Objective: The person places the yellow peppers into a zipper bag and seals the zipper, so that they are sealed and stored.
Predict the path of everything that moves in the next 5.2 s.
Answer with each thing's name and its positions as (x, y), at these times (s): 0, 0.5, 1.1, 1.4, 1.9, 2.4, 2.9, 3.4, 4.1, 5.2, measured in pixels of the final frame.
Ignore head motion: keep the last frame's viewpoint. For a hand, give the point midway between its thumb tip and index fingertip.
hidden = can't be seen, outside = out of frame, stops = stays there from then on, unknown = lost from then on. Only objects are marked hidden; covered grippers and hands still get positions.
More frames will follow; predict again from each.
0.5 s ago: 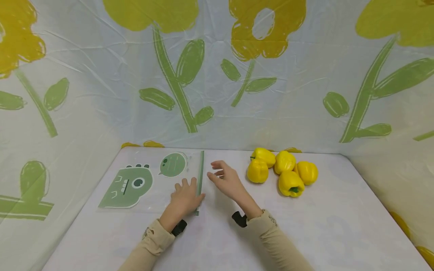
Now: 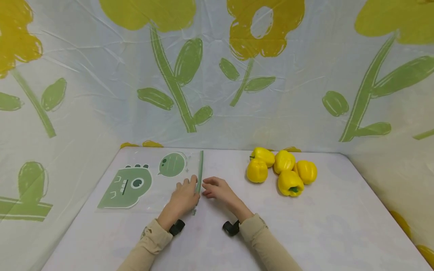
yellow bell pepper: (256, 171) (256, 171) (256, 171) (256, 171) (256, 171) (256, 171) (253, 173) (249, 174) (231, 152) (198, 167)
right hand: (204, 184) (202, 186) (206, 183) (207, 183) (215, 174) (264, 151) (252, 170) (249, 175) (230, 156) (200, 171)

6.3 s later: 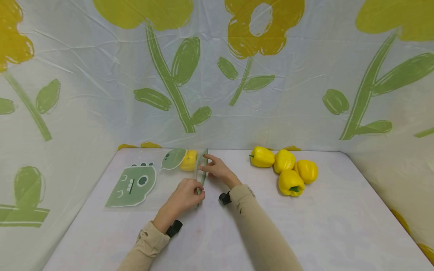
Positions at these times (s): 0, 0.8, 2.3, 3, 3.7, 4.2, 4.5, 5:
yellow bell pepper: (262, 157) (260, 157) (208, 162) (201, 164) (199, 161) (198, 162) (195, 162) (193, 162)
right hand: (204, 161) (256, 154) (212, 163) (206, 165) stops

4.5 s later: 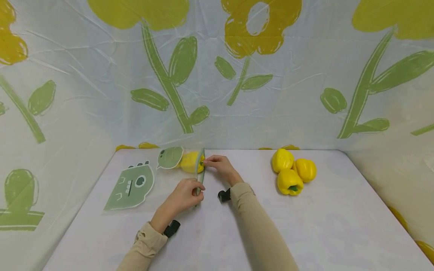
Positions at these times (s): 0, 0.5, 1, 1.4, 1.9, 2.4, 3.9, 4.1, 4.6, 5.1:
left hand: (203, 194) (202, 194) (202, 194) (202, 194) (201, 195) (202, 195) (200, 197) (200, 199) (196, 201) (196, 202)
right hand: (205, 163) (204, 164) (203, 163) (202, 164) (198, 165) (202, 162) (205, 163) (205, 165) (206, 165) (214, 162)

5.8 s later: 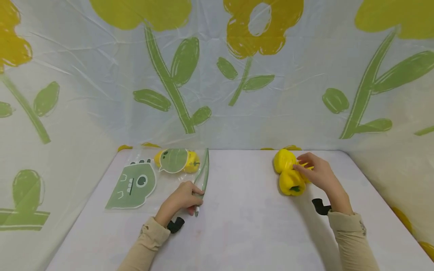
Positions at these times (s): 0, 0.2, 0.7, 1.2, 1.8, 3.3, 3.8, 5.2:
yellow bell pepper: (292, 183) (291, 183) (288, 181) (283, 180) (238, 166) (202, 176) (200, 176) (194, 176)
right hand: (296, 164) (298, 177) (293, 181) (286, 181) (240, 167) (207, 177) (207, 178) (206, 174)

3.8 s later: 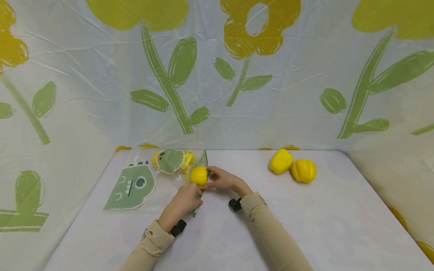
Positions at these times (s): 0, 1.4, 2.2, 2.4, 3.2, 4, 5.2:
yellow bell pepper: (198, 176) (192, 176) (191, 177) (190, 177) (186, 177) stops
yellow bell pepper: (281, 161) (281, 161) (281, 161) (281, 161) (281, 161) (279, 162) (267, 166)
right hand: (205, 178) (204, 175) (203, 176) (203, 177) (206, 172) (284, 157) (269, 166)

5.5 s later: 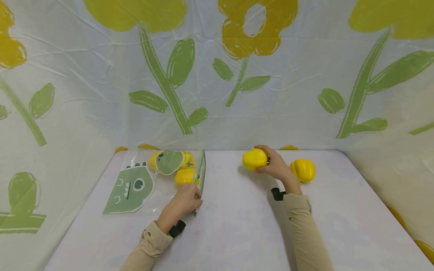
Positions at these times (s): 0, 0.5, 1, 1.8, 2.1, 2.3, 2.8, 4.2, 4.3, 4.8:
yellow bell pepper: (255, 159) (222, 164) (214, 174) (211, 175) (210, 176) (209, 176) (205, 179) (200, 180) stops
right hand: (257, 159) (225, 164) (215, 175) (215, 175) (213, 176) (213, 176) (207, 179) (216, 182) (215, 181) (213, 178)

